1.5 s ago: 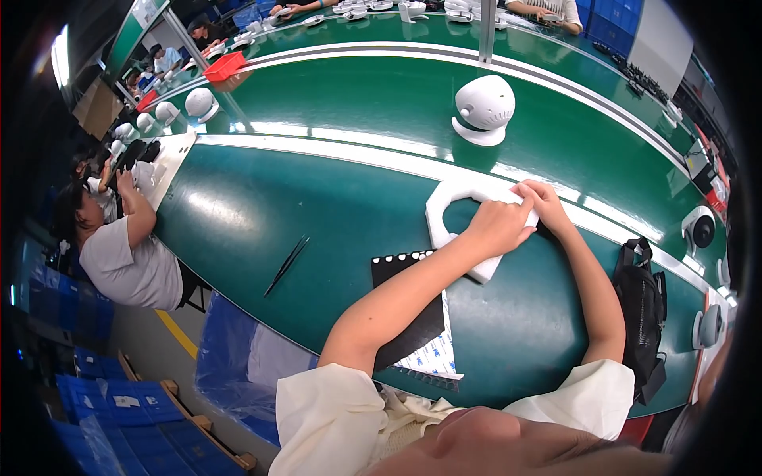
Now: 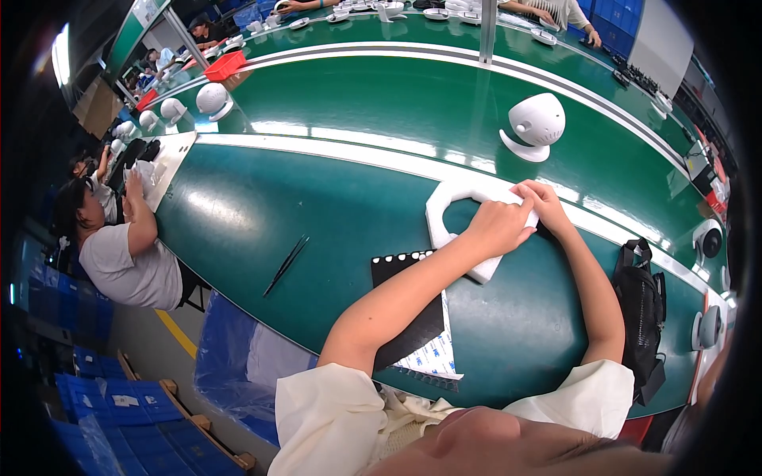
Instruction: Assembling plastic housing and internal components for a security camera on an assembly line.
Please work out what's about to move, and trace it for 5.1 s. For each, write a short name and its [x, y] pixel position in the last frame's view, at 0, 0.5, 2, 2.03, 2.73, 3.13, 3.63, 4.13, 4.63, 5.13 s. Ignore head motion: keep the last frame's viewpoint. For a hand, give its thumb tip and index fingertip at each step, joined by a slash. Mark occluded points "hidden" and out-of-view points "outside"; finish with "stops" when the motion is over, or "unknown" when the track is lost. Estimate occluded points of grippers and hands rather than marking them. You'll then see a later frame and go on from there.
black sheet of adhesive pads: [407, 303] [407, 303] [400, 306] [395, 310] [478, 346] [481, 355] [482, 361] [470, 367] [489, 369] [488, 370]
white round camera housing with crescent base: [536, 124] [536, 124] [528, 228] [521, 233] [528, 248] [523, 252] stops
small round black pad: hidden hidden hidden hidden hidden hidden hidden hidden [513, 247] [500, 256]
left hand: [530, 232]/[525, 198] [530, 232]/[525, 201] [380, 284]/[364, 274] [374, 289]/[359, 280] [466, 338]/[459, 307] [459, 340]/[447, 331] [464, 343]/[454, 335] [470, 346]/[453, 340] [477, 358]/[459, 348] [476, 357]/[462, 346]
right hand: [521, 188]/[514, 195] [521, 190]/[514, 197] [585, 198]/[564, 203] [572, 209]/[552, 215] [572, 217]/[581, 265] [502, 346]/[518, 301] [490, 337]/[490, 321] [495, 352]/[474, 331] [525, 246]/[524, 214] [516, 252]/[512, 223]

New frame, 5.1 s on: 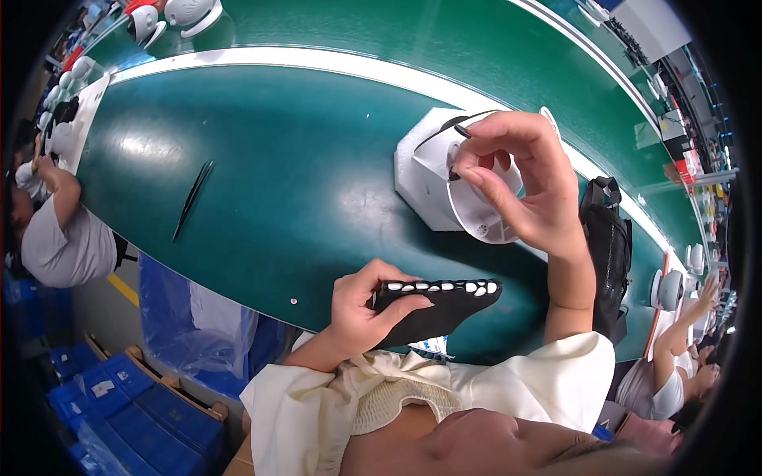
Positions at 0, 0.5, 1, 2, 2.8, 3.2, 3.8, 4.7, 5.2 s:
black sheet of adhesive pads: [436, 309] [432, 306] [427, 304] [424, 302] [422, 294] [412, 303] [404, 287] [418, 289] [404, 295]
small round black pad: [462, 131] [447, 139] [543, 132] [541, 130] [552, 130] stops
small round black pad: hidden hidden hidden hidden hidden hidden hidden [421, 209] [405, 249]
left hand: [421, 301]/[402, 288] [425, 296]/[404, 281] [416, 286]/[401, 274] [404, 286]/[385, 273] [403, 274]/[396, 243] [393, 279]/[386, 270] [365, 275]/[349, 257] [397, 279]/[379, 261] [375, 277]/[361, 260]
right hand: [476, 170]/[476, 127] [471, 176]/[453, 139] [541, 144]/[550, 127] [555, 133]/[552, 129] [468, 290]/[457, 249] [450, 284]/[460, 265] [468, 269]/[455, 196] [461, 257]/[441, 212] [455, 280]/[424, 246]

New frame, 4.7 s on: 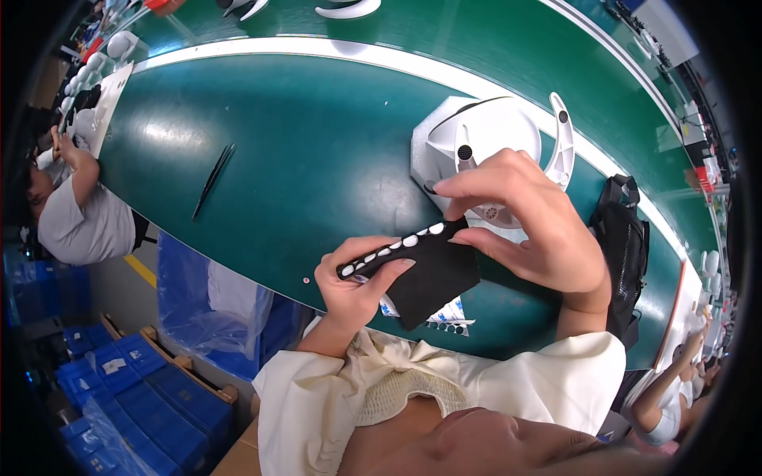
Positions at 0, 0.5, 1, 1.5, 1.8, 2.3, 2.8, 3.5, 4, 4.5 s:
black sheet of adhesive pads: [426, 269] [411, 274] [415, 274] [422, 269] [419, 273] [409, 271] [440, 300] [468, 300] stops
small round black pad: [430, 188] [412, 225] [426, 213] [427, 206] [427, 215] [425, 264] [503, 167] [489, 187] [486, 201] [533, 202]
left hand: [407, 261]/[390, 242] [385, 257]/[373, 239] [392, 254]/[381, 238] [406, 270]/[381, 226] [400, 264]/[385, 246] [392, 256]/[379, 242] [442, 295]/[452, 279] [468, 309]/[484, 284] [468, 299]/[484, 276] [466, 299]/[483, 271]
right hand: [470, 239]/[448, 190] [462, 261]/[429, 221] [455, 225]/[441, 203] [448, 244]/[441, 199] [449, 243]/[440, 210] [454, 278]/[431, 259] [521, 209]/[515, 166] [504, 217]/[504, 183] [511, 233]/[501, 211] [548, 207]/[546, 200]

